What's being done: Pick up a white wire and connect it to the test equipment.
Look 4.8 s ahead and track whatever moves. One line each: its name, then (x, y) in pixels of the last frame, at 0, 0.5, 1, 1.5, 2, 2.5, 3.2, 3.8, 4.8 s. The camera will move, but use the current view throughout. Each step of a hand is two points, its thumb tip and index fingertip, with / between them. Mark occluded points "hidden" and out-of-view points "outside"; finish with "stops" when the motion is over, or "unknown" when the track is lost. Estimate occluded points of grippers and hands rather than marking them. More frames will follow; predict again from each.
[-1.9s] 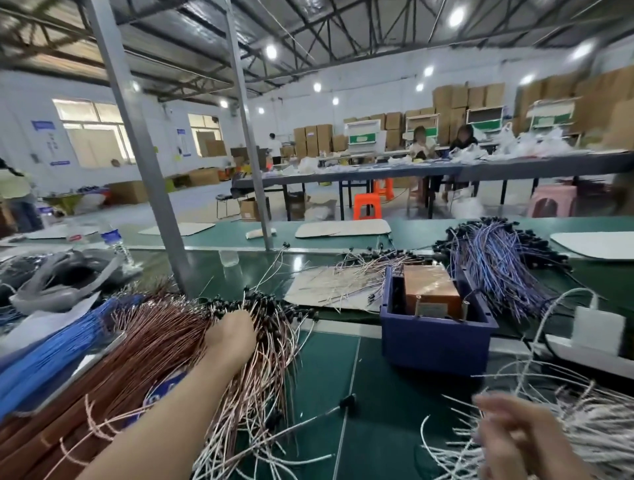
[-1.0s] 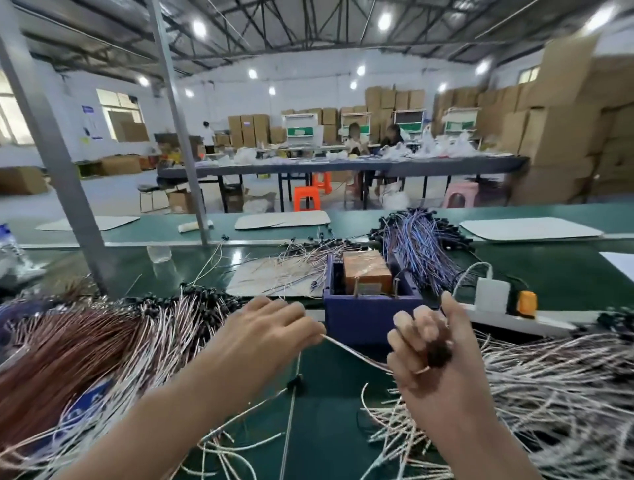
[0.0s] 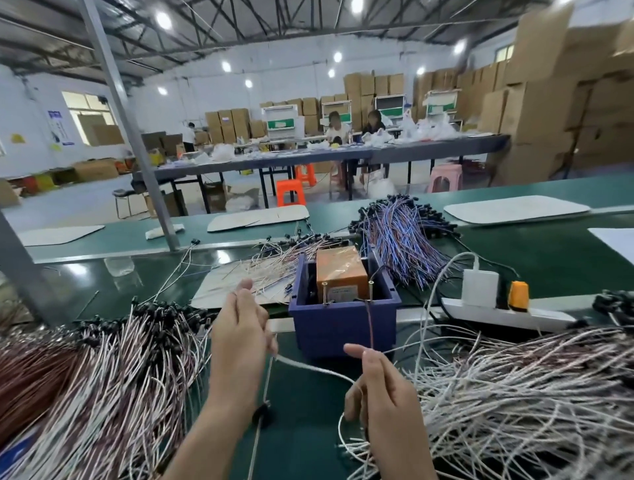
white and brown wire with black bulb socket: (332, 373) (338, 391) (341, 395) (340, 401) (341, 409) (329, 386) (555, 353) outside hidden
left hand: (247, 289)/(259, 280) (301, 342)/(309, 338) (312, 349)/(322, 341) (316, 353)/(326, 344) (318, 352)/(328, 344) (280, 335)/(291, 338) (409, 416)/outside (629, 325)/(616, 336) (151, 352)/(147, 368)
right hand: (370, 355)/(336, 349) (390, 320)/(365, 325) (374, 318)/(352, 322) (371, 318)/(350, 320) (373, 317)/(350, 321) (390, 320)/(376, 308) outside/(596, 250) outside (302, 372)/(281, 377)

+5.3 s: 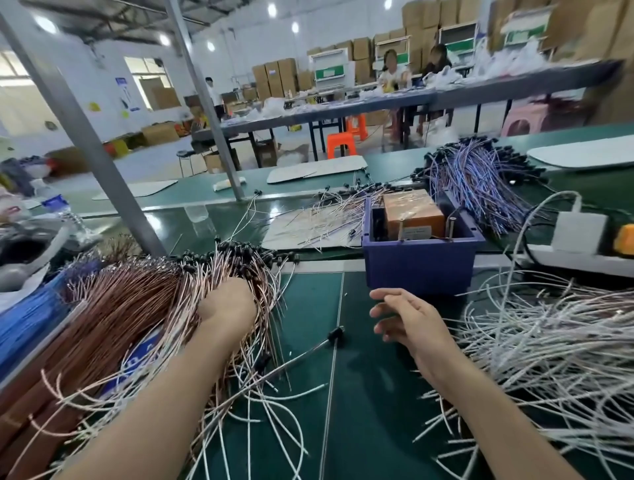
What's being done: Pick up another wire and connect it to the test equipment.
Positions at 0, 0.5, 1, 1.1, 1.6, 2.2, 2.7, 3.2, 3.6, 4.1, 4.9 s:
white and brown wire with black bulb socket: hidden (255, 272) (379, 342) (377, 336) (382, 275) (399, 291) (425, 295) (423, 294) (423, 295) (399, 292) hidden
left hand: (230, 303)/(236, 307) (250, 281)/(259, 269) (361, 352)/(364, 352) (338, 344)/(342, 341) (358, 274)/(372, 246) (357, 241)/(371, 224) (380, 284)/(387, 265) (373, 286)/(378, 267) (377, 288)/(384, 269) (326, 285)/(337, 279) (417, 304)/(429, 304)
right hand: (387, 298)/(367, 299) (380, 296)/(359, 292) (427, 264)/(415, 274) (445, 258)/(430, 261) (394, 283)/(371, 278) (433, 266)/(422, 259) (470, 254)/(464, 261) (462, 250)/(457, 256) (457, 248)/(449, 259) (459, 257)/(431, 251) outside

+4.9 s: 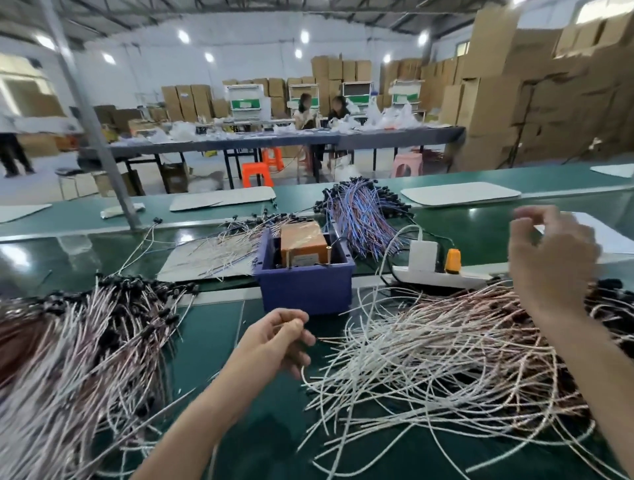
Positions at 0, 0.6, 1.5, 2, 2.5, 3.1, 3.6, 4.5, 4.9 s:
white and brown wire with black bulb socket: hidden hidden (15, 352) (100, 218) (234, 333) (262, 335) (245, 401) (276, 403) (295, 364)
left hand: (297, 324)/(307, 322) (16, 332)/(21, 335) (36, 293)/(26, 300) (170, 143)/(170, 133) (227, 390)/(245, 393) (197, 302)/(201, 286) (229, 305)/(252, 324) (239, 318)/(250, 308) (261, 302)/(269, 296)
right hand: (524, 218)/(515, 221) (250, 339)/(235, 333) (273, 330)/(255, 325) (262, 311)/(222, 334) (259, 332)/(242, 330) (265, 360)/(265, 317) (279, 329)/(270, 308) (284, 325)/(278, 308) (299, 295)/(293, 287)

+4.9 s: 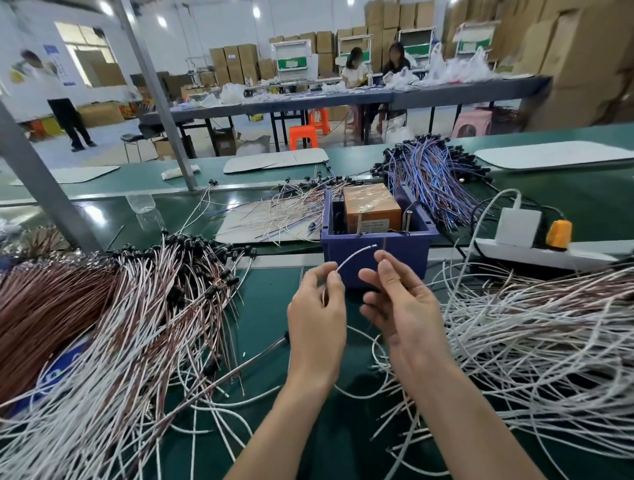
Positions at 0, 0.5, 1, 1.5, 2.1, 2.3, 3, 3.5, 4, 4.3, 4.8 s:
white and brown wire with black bulb socket: (371, 341) (381, 302) (378, 295) (382, 293) (383, 290) (382, 290) (382, 288) (385, 288) (386, 287) (385, 288) (372, 302)
left hand: (333, 271)/(340, 265) (331, 255)/(340, 272) (345, 254)/(352, 275) (353, 255)/(358, 274) (355, 260)/(361, 279) (355, 259)/(361, 278) (353, 260)/(359, 277) (359, 259)/(368, 276) (358, 258)/(369, 275) (356, 259)/(362, 276) (317, 256)/(334, 260)
right hand: (378, 266)/(370, 256) (420, 245)/(414, 245) (411, 237)/(406, 237) (416, 238)/(410, 238) (413, 232)/(409, 233) (413, 232)/(407, 231) (411, 230)/(407, 231) (411, 230)/(407, 230) (410, 232)/(406, 231) (414, 232)/(410, 231) (363, 307)/(374, 284)

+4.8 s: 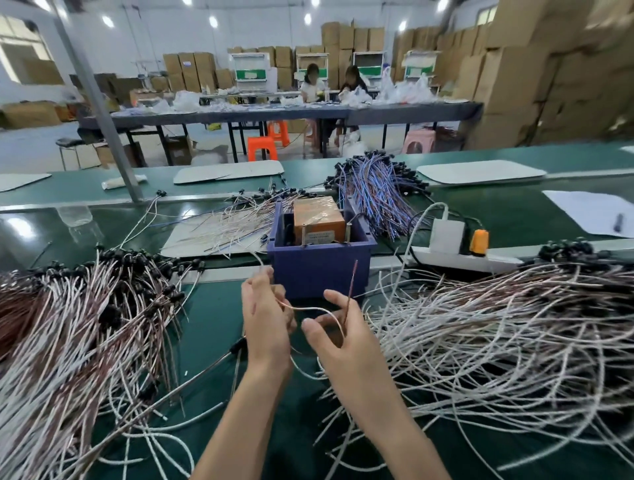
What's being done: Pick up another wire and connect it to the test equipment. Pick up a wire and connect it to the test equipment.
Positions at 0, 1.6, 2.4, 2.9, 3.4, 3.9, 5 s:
white and brown wire with black bulb socket: (173, 393) (173, 393) (189, 370) (309, 311) (277, 292) (271, 307) (322, 336)
left hand: (261, 267)/(280, 271) (363, 246)/(367, 243) (211, 351)/(203, 350) (281, 306)/(285, 303) (286, 295)/(272, 276) (222, 282)/(243, 282) (261, 276)/(284, 286)
right hand: (304, 316)/(316, 293) (297, 333)/(282, 338) (295, 296)/(278, 298) (359, 261)/(346, 260) (301, 302)/(288, 300) (301, 305)/(287, 299) (393, 260)/(389, 263)

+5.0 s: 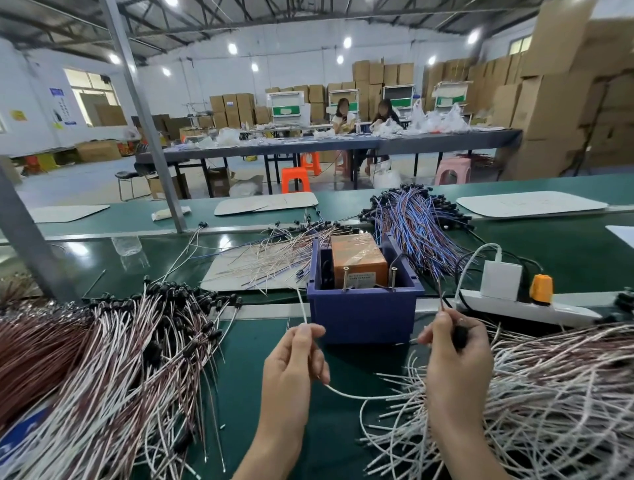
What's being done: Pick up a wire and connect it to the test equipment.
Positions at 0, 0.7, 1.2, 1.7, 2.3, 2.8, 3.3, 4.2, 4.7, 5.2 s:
white and brown wire with black bulb socket: (369, 398) (372, 419) (377, 427) (380, 433) (398, 410) (474, 396) hidden hidden hidden hidden
white and brown wire with black bulb socket: hidden hidden hidden hidden hidden hidden hidden (157, 385) (260, 468) (340, 402)
left hand: (303, 325)/(326, 336) (327, 342)/(339, 326) (336, 350)/(348, 333) (344, 355)/(359, 340) (314, 339)/(324, 354) (330, 345)/(346, 355) (295, 335)/(324, 349) (186, 339)/(179, 356) (403, 401)/(425, 381) (251, 351)/(289, 357)
right hand: (446, 312)/(440, 315) (416, 305)/(412, 309) (407, 302)/(402, 307) (403, 304)/(395, 313) (492, 303)/(476, 296) outside (323, 366)/(312, 338) (351, 353)/(335, 343) unknown

